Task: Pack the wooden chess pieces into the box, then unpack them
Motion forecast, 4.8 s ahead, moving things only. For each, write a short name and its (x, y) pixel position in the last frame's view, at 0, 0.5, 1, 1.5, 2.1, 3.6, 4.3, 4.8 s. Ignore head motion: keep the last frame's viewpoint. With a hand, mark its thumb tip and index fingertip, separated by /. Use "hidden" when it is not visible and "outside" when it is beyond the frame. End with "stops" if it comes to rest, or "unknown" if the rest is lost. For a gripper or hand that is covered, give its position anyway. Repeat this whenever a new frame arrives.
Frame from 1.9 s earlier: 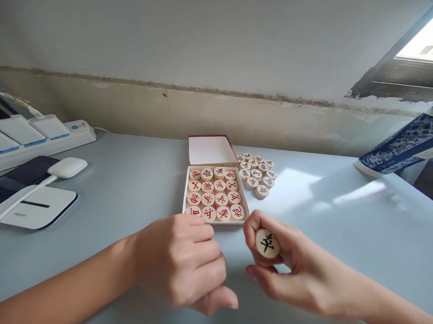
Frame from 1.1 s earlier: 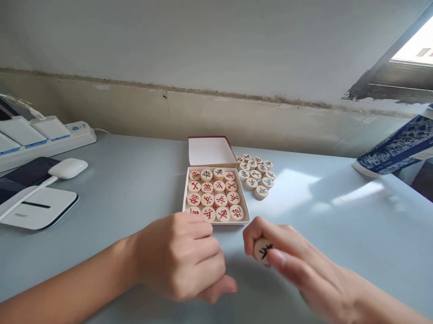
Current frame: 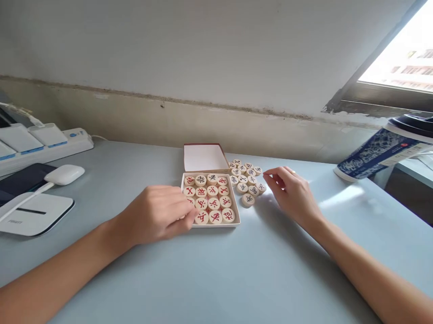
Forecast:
wooden chess piece with black 将 character: (200, 180) (200, 180) (200, 190) (230, 237) (240, 221) hidden hidden (250, 265)
left hand: (196, 208)/(189, 222) (201, 206)/(213, 188) (194, 201)/(204, 204) (219, 247)/(226, 250) (194, 199)/(198, 196) (192, 196)/(192, 200) stops
right hand: (268, 175)/(265, 181) (247, 210)/(242, 217) (241, 215)/(238, 222) (227, 236)/(233, 255) (239, 219)/(227, 219) (241, 241)/(231, 245) (235, 258)/(241, 269) (234, 267)/(242, 276)

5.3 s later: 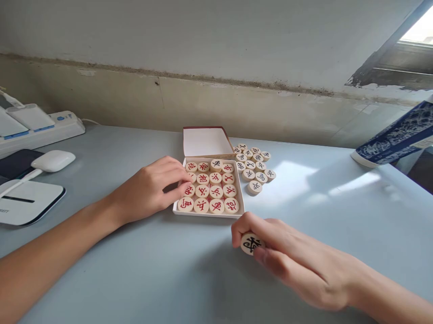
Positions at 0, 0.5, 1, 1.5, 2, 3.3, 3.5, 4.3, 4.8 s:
wooden chess piece with black 将 character: (252, 244) (284, 154) (292, 162) (271, 179) stops
wooden chess piece with black 車 character: (216, 165) (216, 165) (216, 165) (216, 165) (216, 165) (253, 216) (254, 219) hidden hidden
left hand: (189, 183)/(192, 187) (188, 184)/(191, 189) (187, 184)/(190, 188) (189, 183)/(191, 187) (185, 180)/(196, 174) (189, 170)/(192, 144) (191, 169)/(195, 151) (189, 169)/(191, 159) (171, 157)/(176, 141)
right hand: (255, 249)/(238, 254) (279, 155)/(281, 150) (290, 154)/(294, 162) (282, 156)/(272, 153) (212, 169)/(212, 163) (247, 218)/(240, 229) (249, 221)/(243, 232) (242, 212)/(256, 239) (238, 218)/(250, 242)

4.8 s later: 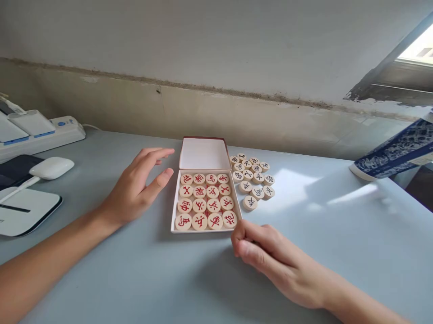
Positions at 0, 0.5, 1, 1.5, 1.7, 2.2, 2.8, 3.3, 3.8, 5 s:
wooden chess piece with black 車 character: hidden (248, 238) (248, 243) (249, 248) (246, 242) (239, 250) (222, 278) (223, 253) (222, 259) (225, 263)
left hand: (169, 170)/(175, 153) (166, 185)/(137, 205) (173, 200)/(143, 225) (173, 204)/(145, 223) (170, 207)/(145, 234) (181, 221)/(148, 250) (233, 217)/(189, 250) (211, 275)/(194, 286) (227, 244)/(211, 288) (232, 265)/(217, 258)
right hand: (233, 238)/(244, 262) (235, 238)/(243, 261) (238, 235)/(245, 260) (243, 260)/(235, 256) (237, 243)/(235, 257) (239, 261)/(226, 264) (220, 290)/(220, 292) (217, 248)/(207, 261) (219, 267)/(214, 283) (232, 256)/(230, 259)

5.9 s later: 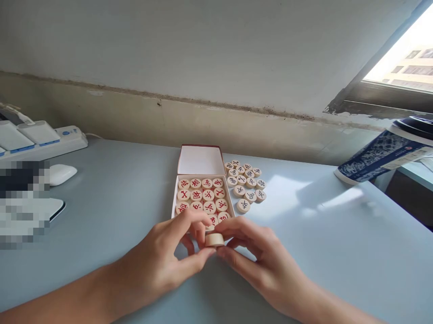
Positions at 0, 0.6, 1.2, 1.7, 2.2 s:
wooden chess piece with black 車 character: (214, 239) (276, 176) (269, 194) stops
left hand: (207, 248)/(211, 236) (184, 210)/(186, 213) (178, 192)/(179, 195) stops
right hand: (222, 244)/(214, 239) (271, 182)/(276, 183) (273, 187)/(272, 186) (226, 246)/(217, 233) (222, 247)/(217, 230)

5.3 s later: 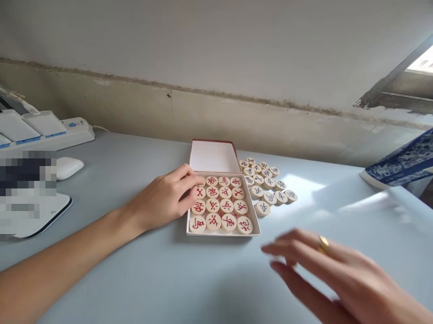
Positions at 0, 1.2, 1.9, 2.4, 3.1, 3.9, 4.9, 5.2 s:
wooden chess piece with red 炮 character: (244, 225) (255, 255) (254, 267) (238, 260) (245, 261) (186, 177) stops
wooden chess piece with red 車 character: (229, 222) (229, 222) (229, 222) (229, 222) (229, 222) (229, 222) (238, 227) (245, 219)
left hand: (194, 186)/(202, 186) (209, 221)/(216, 223) (240, 291)/(215, 301) (240, 287)/(227, 290) (236, 270)/(247, 251) (189, 179)/(185, 177) (202, 184)/(204, 170) (198, 181)/(200, 162)

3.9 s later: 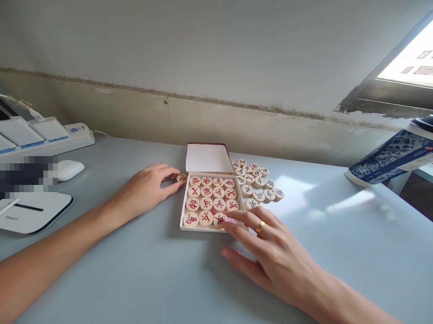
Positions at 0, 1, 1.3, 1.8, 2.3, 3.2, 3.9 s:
wooden chess piece with red 車 character: (221, 221) (228, 222) (233, 214) (231, 218) (227, 222) (237, 240) (236, 248)
left hand: (185, 180)/(181, 178) (196, 184)/(199, 172) (192, 180)/(195, 164) (217, 274)/(197, 290) (212, 267)/(194, 280) (225, 255)/(242, 261) (231, 249)/(237, 237)
right hand: (227, 242)/(222, 227) (223, 244)/(217, 230) (234, 235)/(228, 227) (227, 237)/(219, 225) (240, 220)/(222, 219) (247, 224)/(233, 234) (239, 254)/(248, 267)

